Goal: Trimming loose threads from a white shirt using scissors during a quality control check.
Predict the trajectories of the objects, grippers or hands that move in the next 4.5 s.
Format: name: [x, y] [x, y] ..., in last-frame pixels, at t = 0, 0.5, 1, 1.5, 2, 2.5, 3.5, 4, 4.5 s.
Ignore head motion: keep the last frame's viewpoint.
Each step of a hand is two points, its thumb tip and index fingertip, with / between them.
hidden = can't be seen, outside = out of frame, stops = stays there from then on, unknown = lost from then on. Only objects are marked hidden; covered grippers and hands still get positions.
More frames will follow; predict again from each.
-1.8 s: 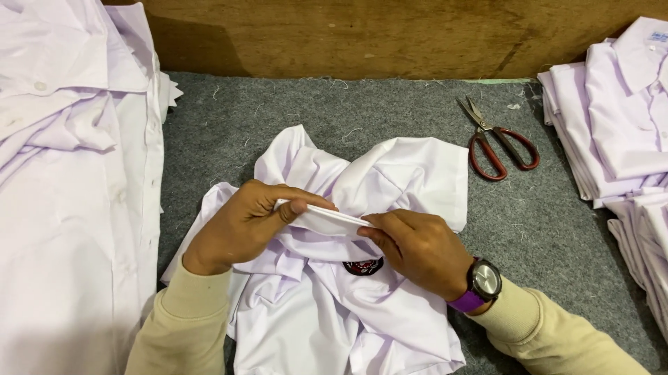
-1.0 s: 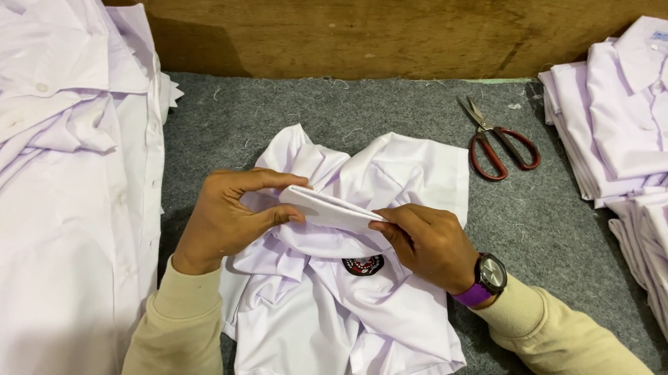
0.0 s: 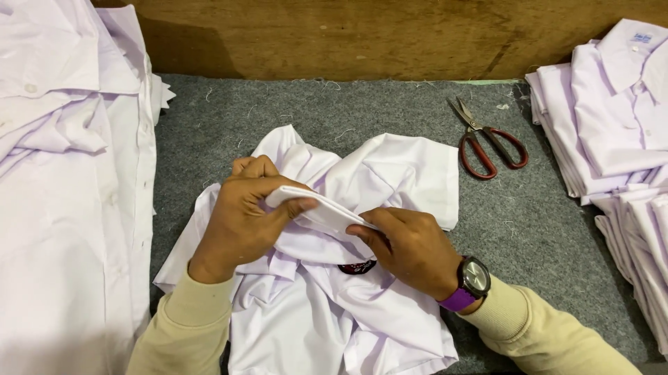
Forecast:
left hand: [317, 204]/[312, 197] [321, 221]/[311, 190] [351, 242]/[341, 234] [322, 237]/[321, 211] [341, 233]/[332, 220] [299, 175]/[286, 154] [316, 227]/[317, 214] [328, 234]/[315, 213] [338, 232]/[322, 210]
right hand: [356, 226]/[359, 225] [360, 228]/[361, 218] [350, 241]/[349, 228] [354, 238]/[353, 229] [354, 235]/[355, 227] [362, 234]/[360, 196] [378, 239]/[372, 219] [381, 237]/[380, 219] [376, 234]/[401, 212]

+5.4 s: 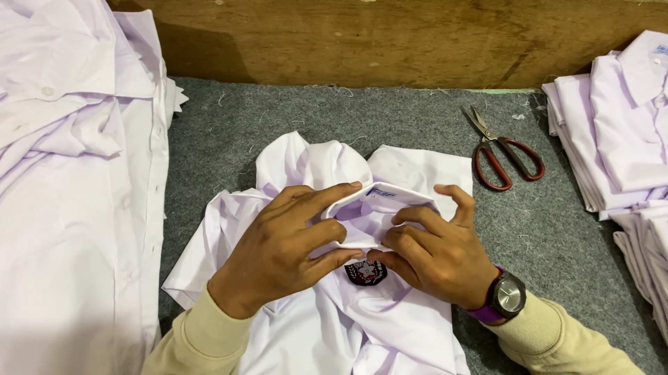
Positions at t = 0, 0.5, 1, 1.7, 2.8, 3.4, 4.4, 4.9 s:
left hand: [362, 249]/[331, 242] [360, 237]/[352, 237] [366, 245]/[370, 242] [364, 255]/[344, 230] [355, 257]/[347, 234] [337, 245]/[318, 227] [320, 220]/[315, 206] [319, 226]/[310, 212]
right hand: [368, 251]/[393, 245] [362, 255]/[381, 242] [366, 259]/[393, 256] [381, 249]/[388, 245] [363, 259]/[381, 251] [404, 245]/[421, 224] [423, 237]/[435, 215] [432, 227]/[434, 219]

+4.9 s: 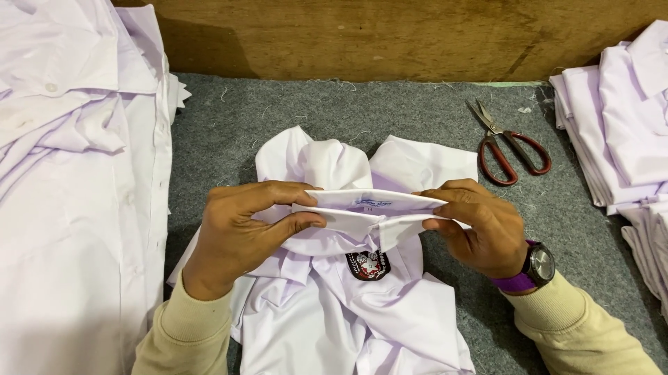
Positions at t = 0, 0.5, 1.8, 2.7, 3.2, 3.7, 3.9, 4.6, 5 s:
left hand: [320, 221]/[311, 207] [324, 220]/[309, 199] [327, 227]/[329, 211] [359, 229]/[353, 215] [363, 233]/[336, 223] [276, 163]/[262, 173] [266, 155]/[267, 156] [337, 228]/[343, 210] [274, 186]/[292, 176]
right hand: [435, 222]/[437, 213] [421, 232]/[434, 216] [399, 238]/[406, 218] [397, 238]/[397, 213] [388, 239]/[401, 174] [422, 186]/[432, 151] [423, 182]/[429, 154] [367, 244]/[356, 234] [367, 246]/[379, 242]

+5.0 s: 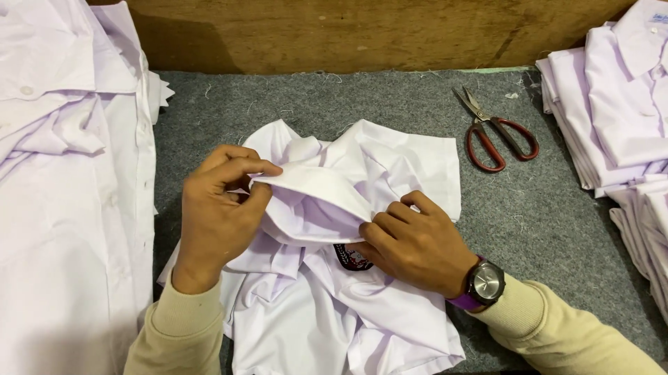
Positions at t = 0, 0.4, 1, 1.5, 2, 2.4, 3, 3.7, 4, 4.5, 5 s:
left hand: [259, 181]/[276, 170] [265, 190]/[279, 168] [307, 223]/[273, 210] [306, 212]/[265, 201] [315, 218]/[303, 204] [294, 204]/[286, 196] [337, 234]/[335, 217] [345, 251]/[341, 212] [345, 245]/[341, 218] [336, 234]/[333, 214] [353, 251]/[346, 228]
right hand: [355, 237]/[367, 233] [366, 230]/[382, 227] [363, 231]/[392, 228] [364, 230]/[389, 227] [368, 229]/[377, 221] [375, 226]/[398, 223] [357, 239]/[356, 216] [362, 229]/[364, 215] [362, 232]/[354, 216] [350, 243]/[350, 220] [353, 246]/[359, 236]

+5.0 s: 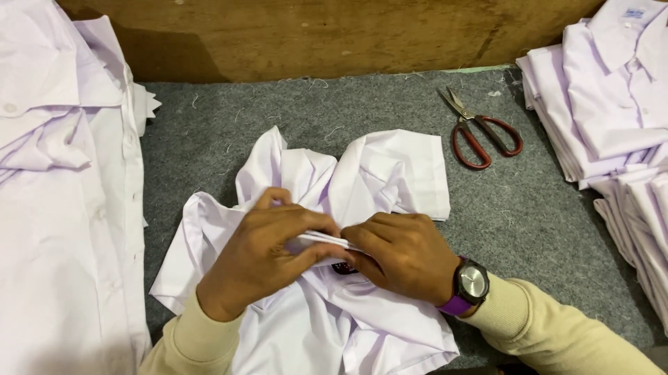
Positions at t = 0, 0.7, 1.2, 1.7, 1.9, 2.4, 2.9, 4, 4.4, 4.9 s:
left hand: [342, 253]/[335, 231] [320, 240]/[333, 226] [312, 234]/[312, 224] [289, 194]/[289, 189] [263, 176]/[262, 170] [243, 163]/[244, 154] [344, 236]/[318, 219] [333, 235]/[332, 244] [348, 266]/[338, 229] [329, 263]/[336, 238]
right hand: [343, 248]/[349, 238] [344, 253]/[365, 244] [347, 246]/[362, 244] [359, 224]/[362, 226] [357, 233]/[368, 228] [354, 245]/[355, 220] [353, 253]/[356, 220] [344, 252]/[353, 207] [342, 258]/[350, 223] [347, 243]/[349, 216]

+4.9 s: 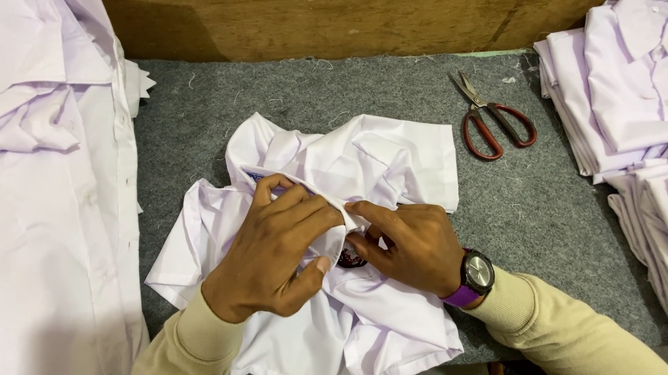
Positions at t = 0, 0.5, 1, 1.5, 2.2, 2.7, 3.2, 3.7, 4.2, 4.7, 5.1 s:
red-handled scissors: [491, 118] [491, 118] [491, 118] [491, 118] [493, 124] [401, 211] [384, 212] [386, 210] [386, 206] [397, 204] [406, 192]
left hand: [332, 259]/[339, 232] [348, 235]/[336, 230] [345, 229]/[326, 236] [340, 217]/[317, 235] [321, 222]/[293, 237] [327, 222]/[298, 240] [318, 237]/[299, 243] [323, 236]/[305, 239] [326, 234]/[311, 232] [340, 244]/[304, 241] [325, 219]/[313, 215]
right hand: [350, 236]/[353, 208] [351, 240]/[358, 217] [356, 231]/[364, 222] [389, 198]/[408, 194] [486, 141]/[509, 120] [413, 220]/[402, 189] [393, 210]/[376, 195] [393, 215]/[379, 194] [397, 205]/[379, 190] [403, 210]/[394, 188] [409, 201]/[402, 168]

